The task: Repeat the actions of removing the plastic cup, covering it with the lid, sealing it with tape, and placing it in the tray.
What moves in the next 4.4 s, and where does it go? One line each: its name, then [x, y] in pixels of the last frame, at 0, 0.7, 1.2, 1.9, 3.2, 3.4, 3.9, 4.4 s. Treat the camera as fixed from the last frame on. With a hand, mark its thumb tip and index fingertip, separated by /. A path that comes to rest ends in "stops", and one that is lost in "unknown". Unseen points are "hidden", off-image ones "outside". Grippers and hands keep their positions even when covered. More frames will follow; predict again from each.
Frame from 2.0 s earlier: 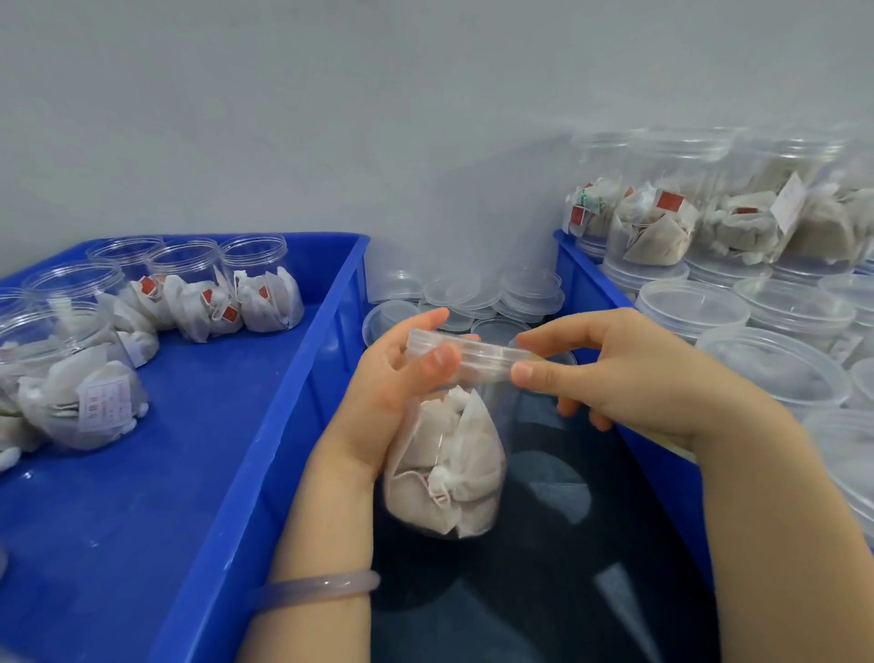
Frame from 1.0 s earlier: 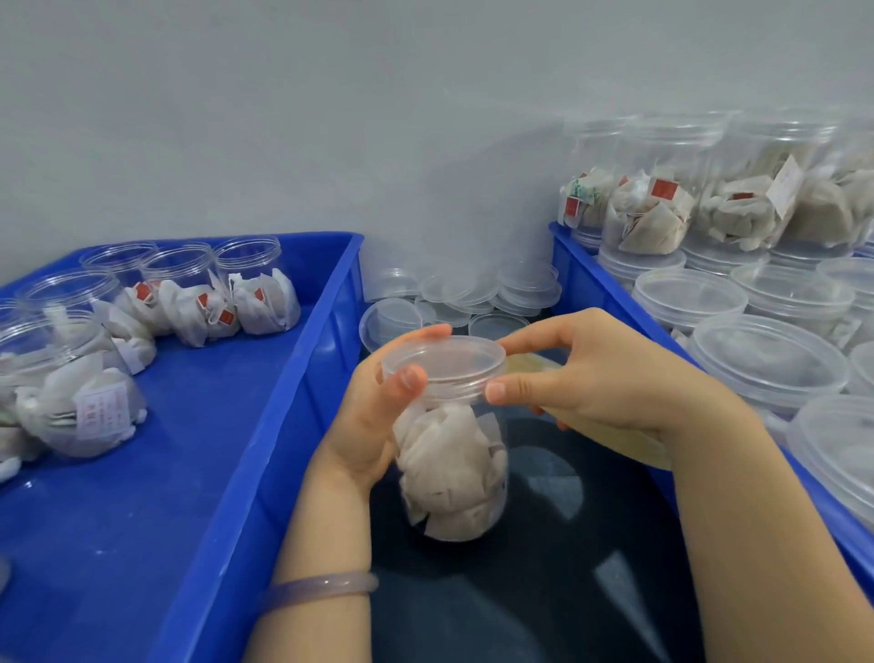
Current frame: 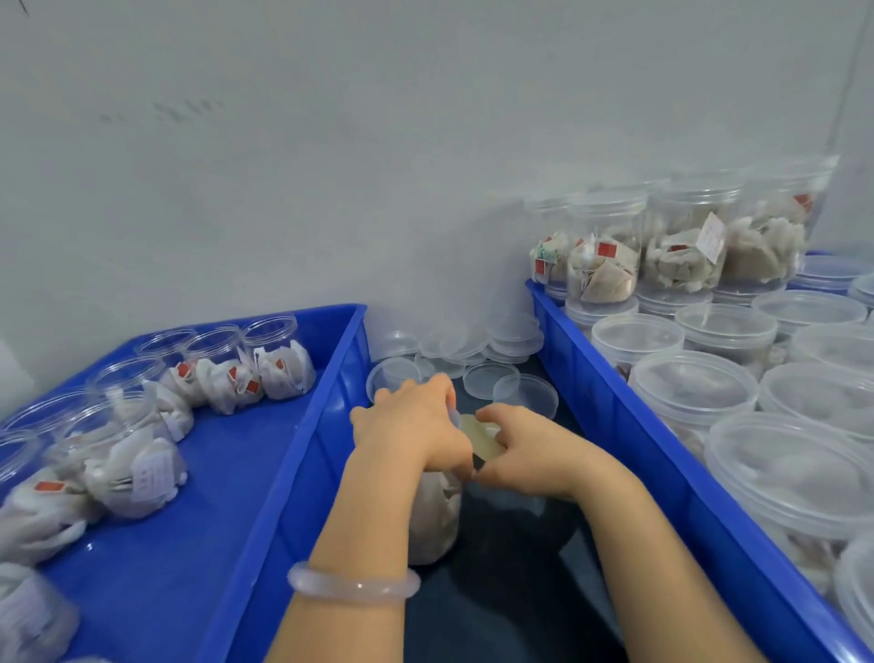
clear lidded jar of tea bags: [432, 503] [426, 456] [430, 457] [436, 458] [639, 270] stops
roll of clear yellowish tape: [492, 440] [547, 502] [481, 503] stops
clear jar of tea bags: [279, 358] [279, 358] [279, 358] [279, 358] [279, 358] [279, 358] [282, 353] [383, 284]
left hand: [465, 462]/[454, 413] [386, 339]/[392, 354] [367, 391]/[406, 392] [387, 398]/[407, 383] [526, 249]/[492, 190] [352, 297]/[322, 248] [290, 378]/[278, 333] [384, 199]/[344, 228]
right hand: [472, 486]/[468, 427] [452, 483]/[477, 444] [457, 436]/[449, 435] [445, 373]/[428, 377] [562, 200]/[616, 140] [381, 264]/[408, 216] [297, 386]/[306, 339] [402, 356]/[434, 332]

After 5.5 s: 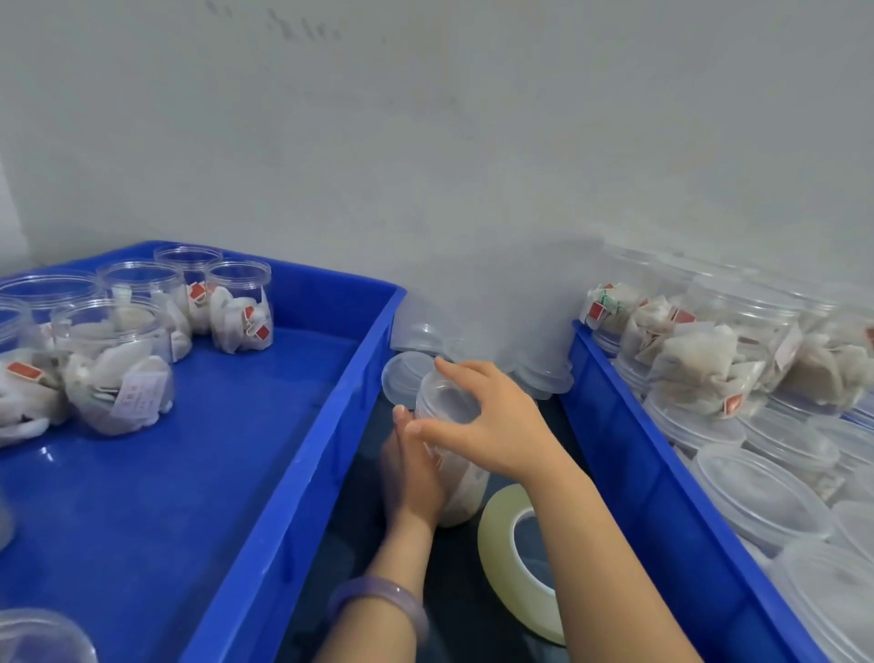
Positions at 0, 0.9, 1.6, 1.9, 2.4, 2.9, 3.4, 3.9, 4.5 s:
roll of clear yellowish tape: [549, 558] [549, 558] [549, 558] [549, 558] [587, 572] [605, 554] [605, 555] [594, 563] [563, 499]
clear jar of tea bags: [453, 458] [456, 471] [454, 471] [438, 444] [447, 437] stops
round clear plastic lid: [452, 396] [458, 412] [457, 414] [439, 393] [451, 391] stops
left hand: [398, 402]/[449, 411] [402, 403]/[448, 412] [419, 427]/[430, 440] [374, 401]/[405, 416] [517, 544]/[499, 465] [518, 520]/[520, 498] [505, 513]/[513, 511] [517, 532]/[504, 537] [473, 461]/[468, 473]
right hand: [407, 419]/[430, 352] [419, 426]/[450, 377] [416, 431]/[465, 366] [454, 487]/[508, 453] [503, 555]/[508, 528] [511, 548]/[519, 487] [502, 539]/[521, 476] [510, 544]/[529, 474] [498, 474]/[488, 467]

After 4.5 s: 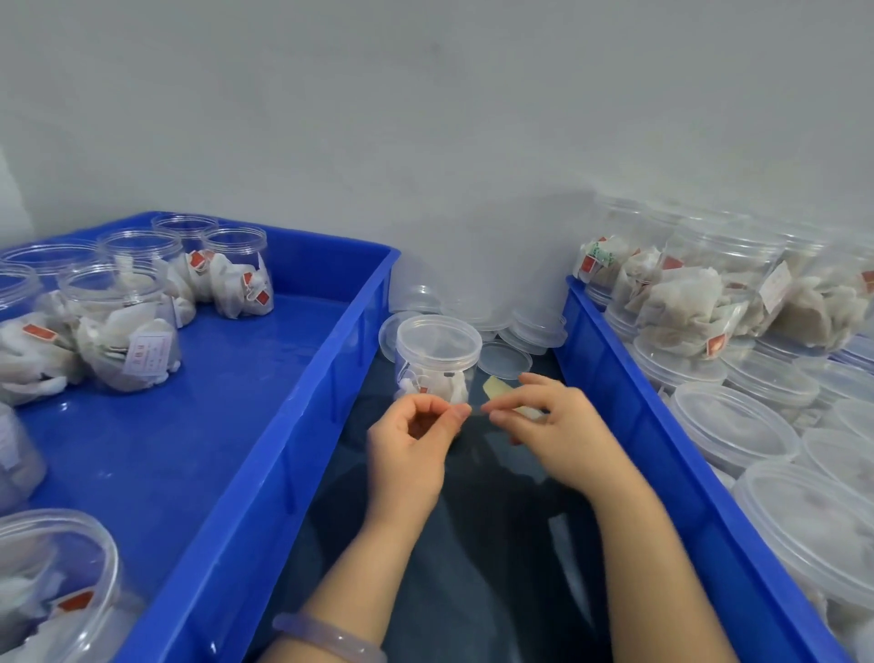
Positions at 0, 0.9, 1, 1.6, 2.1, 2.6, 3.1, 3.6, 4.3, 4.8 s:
roll of clear yellowish tape: [519, 407] [497, 370] [494, 372] [493, 373] [493, 375] [490, 375] [490, 373] [495, 374] [513, 372] [562, 423]
clear jar of tea bags: [436, 376] [442, 377] [442, 377] [438, 381] [440, 381] [437, 384] [437, 384] [439, 386] [442, 393] [446, 406]
round clear plastic lid: [438, 339] [440, 340] [440, 340] [440, 341] [441, 341] [438, 344] [439, 344] [440, 343] [444, 342] [453, 349]
left hand: [460, 404]/[455, 414] [492, 395]/[433, 331] [489, 390]/[432, 332] [474, 378]/[431, 337] [464, 377]/[431, 337] [470, 378]/[426, 331] [466, 373]/[426, 330] [457, 371]/[427, 331] [458, 354]/[431, 308] [450, 353]/[432, 318]
right hand: [485, 416]/[475, 409] [461, 377]/[464, 378] [461, 375]/[464, 378] [461, 369]/[464, 379] [466, 385]/[464, 388] [465, 384]/[466, 390] [463, 380]/[461, 385] [457, 375]/[461, 382] [454, 360]/[472, 379] [484, 365]/[494, 378]

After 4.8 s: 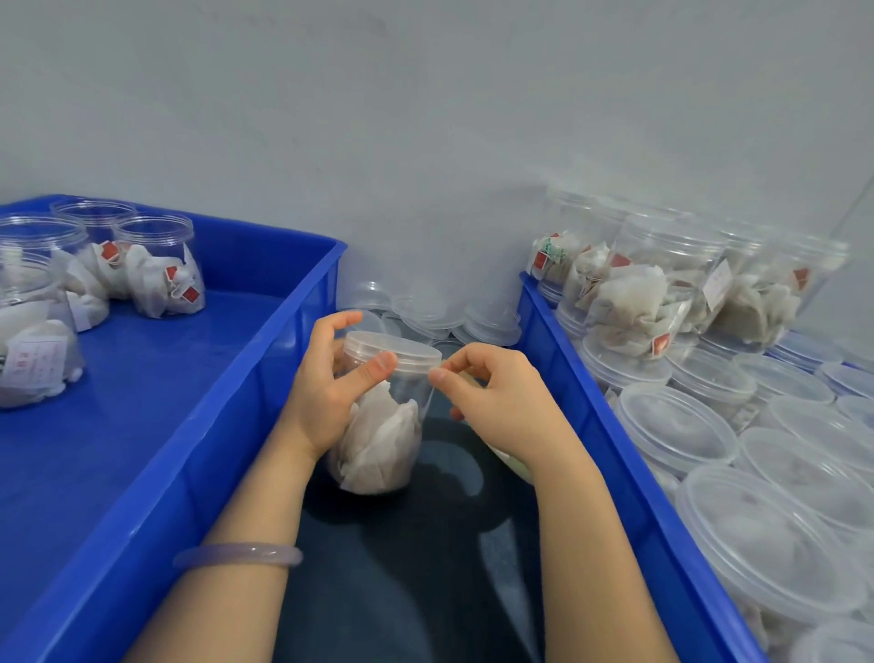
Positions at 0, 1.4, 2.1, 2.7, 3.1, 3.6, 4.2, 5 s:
roll of clear yellowish tape: [497, 435] [519, 466] [502, 419] [520, 459] [495, 445] [499, 452] [490, 446] [488, 466]
clear jar of tea bags: [382, 414] [393, 447] [382, 424] [407, 421] [391, 414] [389, 439] [398, 462] [386, 404]
round clear plastic lid: [392, 351] [406, 371] [393, 360] [424, 361] [392, 356] [401, 375] [398, 365] [395, 353]
left hand: [387, 356]/[370, 317] [398, 374]/[414, 356] [426, 377]/[381, 329] [419, 364]/[394, 323] [421, 380]/[390, 344] [425, 410]/[409, 353] [445, 462]/[433, 376] [377, 270]/[383, 308]
right hand: [424, 368]/[435, 382] [422, 389]/[423, 375] [424, 389]/[437, 351] [425, 387]/[434, 372] [408, 404]/[412, 359] [427, 409]/[424, 365] [432, 463]/[452, 378] [399, 453]/[436, 415]

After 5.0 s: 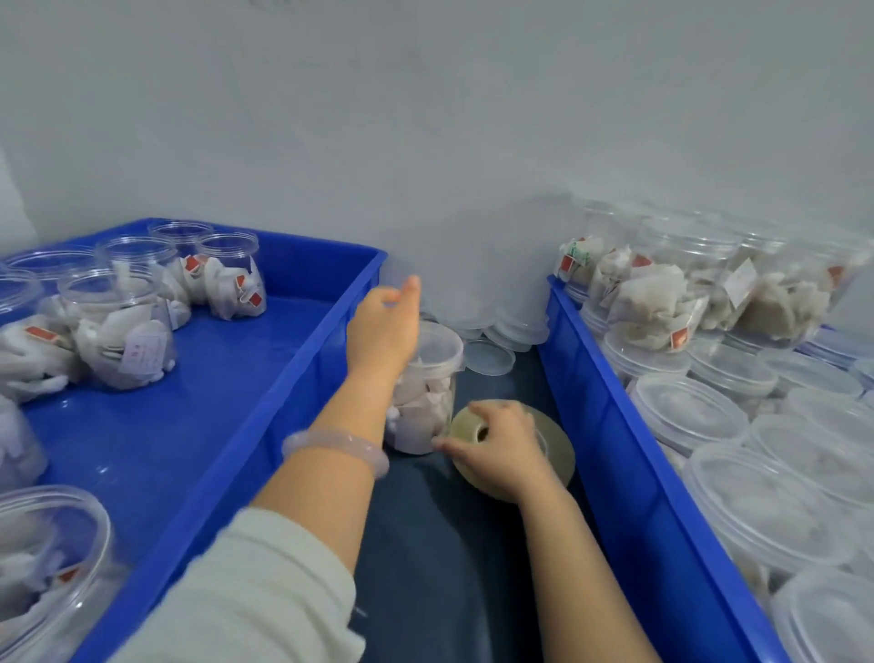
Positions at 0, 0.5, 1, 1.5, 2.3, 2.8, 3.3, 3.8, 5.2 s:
clear jar of tea bags: [423, 392] [426, 389] [424, 389] [424, 390] [677, 200] [758, 334] [779, 302] [751, 309] [751, 309]
clear jar of tea bags: [232, 276] [232, 276] [232, 276] [232, 276] [232, 276] [232, 276] [232, 276] [232, 276] [421, 227]
round clear plastic lid: [432, 346] [422, 346] [421, 346] [421, 343] [631, 303] [802, 271] [825, 240] hidden hidden
left hand: [416, 274]/[421, 307] [380, 330]/[406, 335] [381, 333]/[411, 338] [396, 319]/[415, 314] [686, 53]/[697, 115] [829, 298]/[756, 280] [767, 332]/[765, 282] [636, 232]/[642, 177] [464, 122]/[431, 178]
right hand: [435, 434]/[468, 403] [459, 378]/[453, 368] [466, 361]/[458, 365] [447, 304]/[437, 312] [832, 15]/[773, 65] outside/[853, 334] [760, 284]/[853, 273] [726, 195]/[762, 147] [387, 221]/[429, 223]

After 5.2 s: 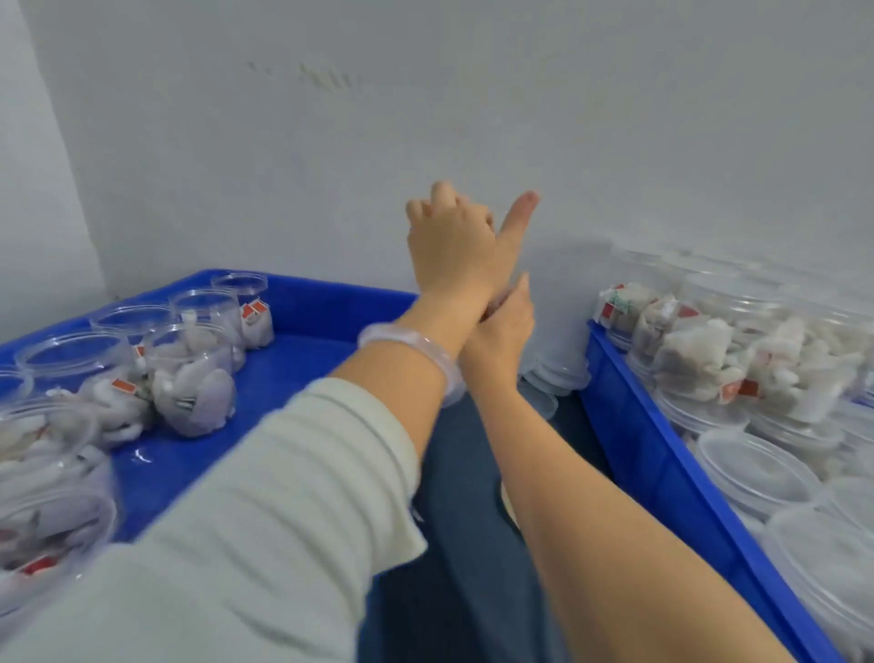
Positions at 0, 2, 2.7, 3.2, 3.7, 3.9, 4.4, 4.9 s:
clear jar of tea bags: [489, 294] [468, 458] [463, 458] [460, 459] [470, 454] [468, 458] [460, 445] [461, 452]
round clear plastic lid: [537, 399] [469, 388] [471, 396] [469, 400] [510, 377] [478, 398] [469, 395] [478, 403]
left hand: [525, 197]/[489, 243] [437, 403]/[436, 392] [430, 416]/[447, 432] [431, 419]/[449, 439] [430, 391]/[480, 408] [423, 393]/[473, 399] [426, 401]/[455, 428] [425, 400]/[459, 424]
right hand: [454, 287]/[484, 282] [427, 392]/[473, 355] [432, 416]/[459, 366] [434, 414]/[453, 371] [487, 398]/[477, 345] [449, 419]/[446, 366] [442, 412]/[446, 362] [449, 427]/[447, 369]

